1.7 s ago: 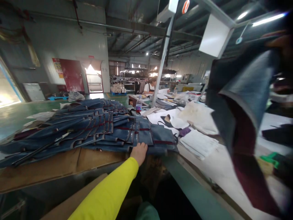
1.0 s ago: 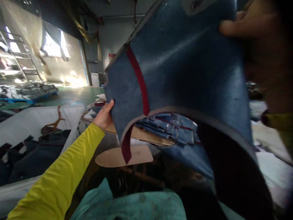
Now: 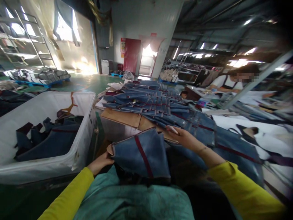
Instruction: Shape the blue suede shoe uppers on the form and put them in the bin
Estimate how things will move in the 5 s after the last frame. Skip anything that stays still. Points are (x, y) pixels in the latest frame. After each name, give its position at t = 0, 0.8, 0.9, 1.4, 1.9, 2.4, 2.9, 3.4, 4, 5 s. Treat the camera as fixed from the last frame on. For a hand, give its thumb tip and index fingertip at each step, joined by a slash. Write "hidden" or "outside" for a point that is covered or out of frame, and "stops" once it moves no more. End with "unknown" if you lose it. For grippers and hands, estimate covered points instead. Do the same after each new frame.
blue suede shoe upper with maroon stripe: (141, 153) (146, 157) (146, 157) (143, 154) (140, 151) (139, 150) (142, 154) (142, 154) (142, 156) (144, 153)
small flat scraper tool: (173, 130) (169, 161) (169, 162) (169, 163) (173, 157) (164, 148) (149, 148) (146, 149) (144, 150) (149, 147)
left hand: (115, 162)/(118, 150) (150, 149)/(154, 145) (155, 150)/(159, 145) (156, 154)/(160, 149) (166, 156)/(166, 149) (161, 154)/(162, 150) (145, 152)/(148, 148) (138, 160)/(142, 150) (141, 152)/(142, 150) (142, 153)/(146, 149)
right hand: (169, 133)/(165, 128) (169, 164)/(165, 153) (170, 165)/(166, 152) (170, 167)/(167, 152) (172, 160)/(173, 150) (169, 154)/(165, 147) (154, 155)/(150, 146) (149, 154)/(145, 147) (148, 152)/(144, 150) (155, 152)/(149, 145)

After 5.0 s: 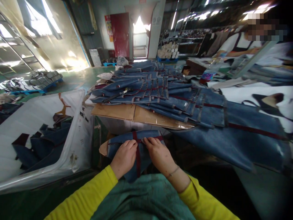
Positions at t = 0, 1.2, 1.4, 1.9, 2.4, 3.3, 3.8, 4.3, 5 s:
blue suede shoe upper with maroon stripe: (137, 150) (130, 152) (128, 152) (131, 148) (134, 148) (136, 155) (135, 153) (137, 152) (138, 151)
small hammer with black grip: (121, 94) (121, 94) (121, 94) (121, 94) (121, 94) (107, 153) (100, 155) (113, 147) (123, 143)
small flat scraper tool: (143, 141) (116, 145) (108, 148) (98, 151) (114, 173) (143, 158) (144, 159) (146, 158) (147, 159)
left hand: (135, 150)/(140, 144) (109, 155)/(114, 147) (103, 155)/(107, 147) (92, 139)/(95, 135) (114, 101)/(114, 99) (88, 176)/(92, 165) (80, 181)/(85, 166) (95, 173)/(99, 160) (106, 167)/(110, 154)
right hand: (150, 146)/(143, 139) (122, 150)/(116, 144) (114, 153)/(109, 146) (104, 155)/(100, 151) (122, 173)/(114, 165) (150, 163)/(142, 153) (151, 163)/(143, 153) (152, 164)/(145, 153) (154, 165)/(146, 153)

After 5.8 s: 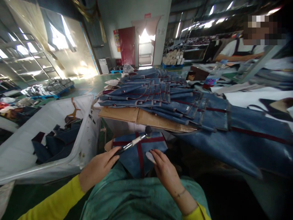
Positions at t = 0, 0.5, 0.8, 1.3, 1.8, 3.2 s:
small hammer with black grip: (133, 144) (108, 153) (99, 155) (119, 98) stops
small flat scraper tool: (151, 157) (149, 157) (148, 153) (136, 148) (136, 148) (123, 150)
left hand: (117, 158)/(121, 148) (91, 172)/(96, 159) (83, 176)/(88, 163) (113, 108)/(114, 103) (128, 134)/(131, 131) (120, 146)/(122, 148)
right hand: (158, 164)/(150, 152) (156, 162)/(148, 151) (154, 157)/(147, 150) (140, 149)/(135, 142) (139, 149)/(134, 139) (125, 150)/(124, 145)

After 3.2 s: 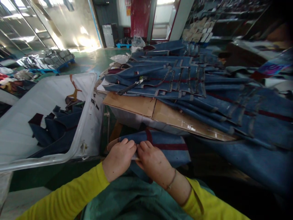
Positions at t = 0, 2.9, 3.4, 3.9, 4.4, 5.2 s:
blue suede shoe upper with maroon stripe: (151, 150) (57, 132) stops
blue suede shoe upper with maroon stripe: (263, 162) (81, 4) (145, 133) (156, 158) (153, 154) (153, 155)
small flat scraper tool: (136, 156) hidden (217, 106) (215, 149) (205, 168) (206, 172)
left hand: (133, 152)/(134, 153) (13, 100)/(33, 90) (106, 153)/(109, 144) (113, 142)/(114, 135) (179, 167)/(187, 157) (174, 167)/(182, 158)

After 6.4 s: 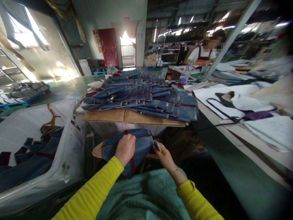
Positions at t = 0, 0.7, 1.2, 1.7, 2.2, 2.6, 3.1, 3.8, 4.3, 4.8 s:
small flat scraper tool: (157, 145) (158, 146) (157, 138) (147, 138) (130, 142) (127, 144) (128, 144) (127, 143) (128, 139) (123, 142)
left hand: (134, 141)/(135, 142) (140, 141)/(140, 139) (150, 143)/(152, 138) (141, 145)/(144, 139) (126, 149)/(129, 142) (121, 155)/(124, 145) (120, 156)/(123, 147) (123, 148)/(126, 145) (125, 149)/(130, 144) (128, 149)/(131, 143)
right hand: (154, 147)/(151, 141) (154, 147)/(151, 141) (159, 143)/(157, 135) (150, 144)/(145, 138) (133, 149)/(130, 141) (132, 148)/(128, 142) (132, 146)/(127, 144) (130, 144)/(126, 145) (132, 144)/(127, 138) (152, 140)/(146, 135)

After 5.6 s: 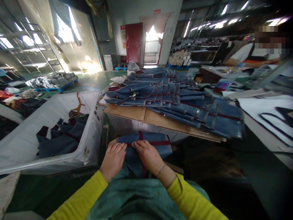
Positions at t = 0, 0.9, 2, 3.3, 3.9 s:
blue suede shoe upper with maroon stripe: (142, 150) (146, 145) (143, 152) (147, 149) (149, 150)
small hammer with black grip: (130, 97) (130, 96) (118, 132) (109, 151) (134, 150)
small flat scraper tool: (134, 145) (120, 145) (147, 151) (157, 152) (160, 154)
left hand: (125, 152)/(129, 145) (126, 103)/(126, 99) (110, 152)/(111, 146) (96, 173)/(98, 162) (120, 163)/(123, 154)
right hand: (138, 150)/(133, 144) (124, 149)/(119, 145) (151, 157)/(146, 148) (161, 162)/(158, 151) (165, 163)/(160, 152)

